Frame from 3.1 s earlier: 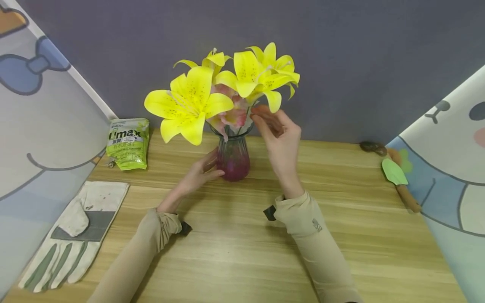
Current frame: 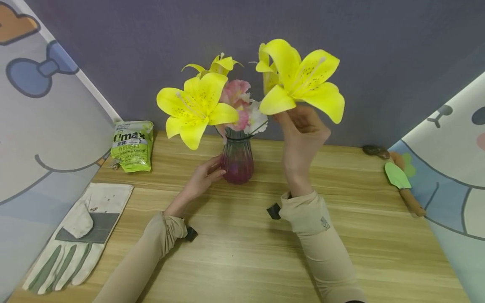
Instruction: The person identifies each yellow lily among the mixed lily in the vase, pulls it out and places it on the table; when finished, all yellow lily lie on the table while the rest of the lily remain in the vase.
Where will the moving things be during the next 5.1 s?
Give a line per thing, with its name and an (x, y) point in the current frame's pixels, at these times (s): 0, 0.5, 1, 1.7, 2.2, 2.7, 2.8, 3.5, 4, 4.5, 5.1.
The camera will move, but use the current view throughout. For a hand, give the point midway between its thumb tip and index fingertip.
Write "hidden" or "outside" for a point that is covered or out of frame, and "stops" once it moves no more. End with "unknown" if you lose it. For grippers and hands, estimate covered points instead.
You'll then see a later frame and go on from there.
yellow lily with green stem: (299, 88) (323, 84) (343, 80) (372, 79) (395, 81) (414, 86) (417, 88) (439, 97) (405, 93) (325, 109) (285, 131)
right hand: (281, 103) (295, 98) (310, 97) (333, 95) (356, 95) (377, 97) (380, 99) (410, 104) (385, 110) (327, 131) (287, 150)

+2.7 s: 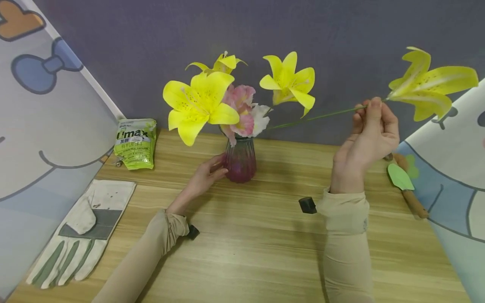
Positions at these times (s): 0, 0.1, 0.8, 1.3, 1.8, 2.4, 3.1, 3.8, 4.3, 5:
yellow lily with green stem: (421, 87) (423, 89) (445, 99) (411, 94) (329, 109) (288, 131) (272, 144) stops
right hand: (382, 97) (385, 99) (415, 105) (390, 110) (331, 131) (290, 150) (275, 159) (274, 160) (279, 157) (285, 125)

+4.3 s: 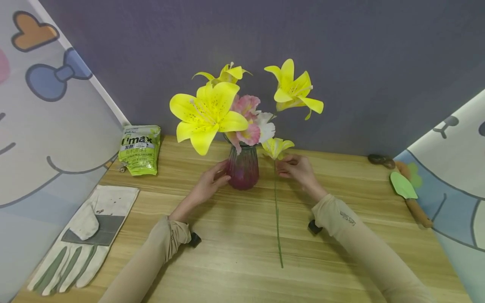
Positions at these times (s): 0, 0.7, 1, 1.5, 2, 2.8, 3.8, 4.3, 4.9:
yellow lily with green stem: (291, 93) (291, 93) (291, 93) (291, 93) (290, 91) (293, 93) (306, 97) (312, 98) (324, 98)
right hand: (281, 164) (288, 131) (286, 121) (279, 113) (276, 112) (277, 113) (282, 111) (288, 109) (297, 108)

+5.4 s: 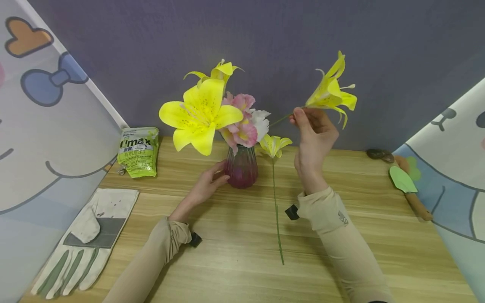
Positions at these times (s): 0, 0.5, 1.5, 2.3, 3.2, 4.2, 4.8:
yellow lily with green stem: (328, 93) (340, 93) (350, 87) (380, 81) (404, 86) (424, 104) (342, 130)
right hand: (299, 107) (308, 105) (315, 100) (340, 92) (367, 91) (397, 106) (339, 146)

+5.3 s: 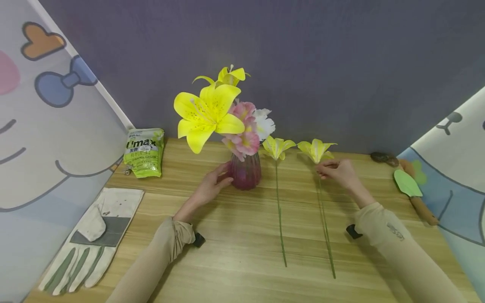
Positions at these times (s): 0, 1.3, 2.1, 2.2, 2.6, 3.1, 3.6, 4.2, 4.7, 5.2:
yellow lily with green stem: (316, 151) (310, 161) stops
yellow lily with green stem: (208, 116) (208, 116) (208, 116) (208, 116) (207, 116) (203, 117) (214, 117) (242, 107) (270, 104) (294, 100)
right hand: (321, 168) (309, 140) (242, 117) (235, 119) (219, 125) (217, 132) (222, 130) (244, 131) (261, 119) (275, 115)

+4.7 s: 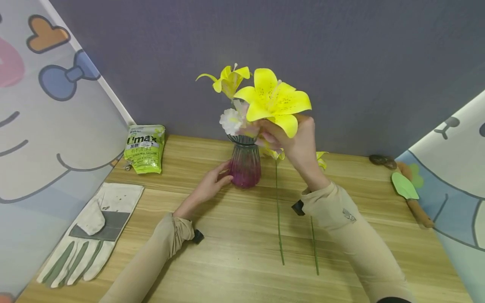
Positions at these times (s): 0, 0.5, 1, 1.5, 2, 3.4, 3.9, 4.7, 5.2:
yellow lily with green stem: (274, 103) (297, 100) (305, 97) (312, 95) (322, 95) (364, 86) (380, 85) (409, 80) (427, 79)
right hand: (264, 117) (278, 114) (285, 112) (293, 109) (301, 109) (334, 97) (347, 94) (372, 87) (390, 87)

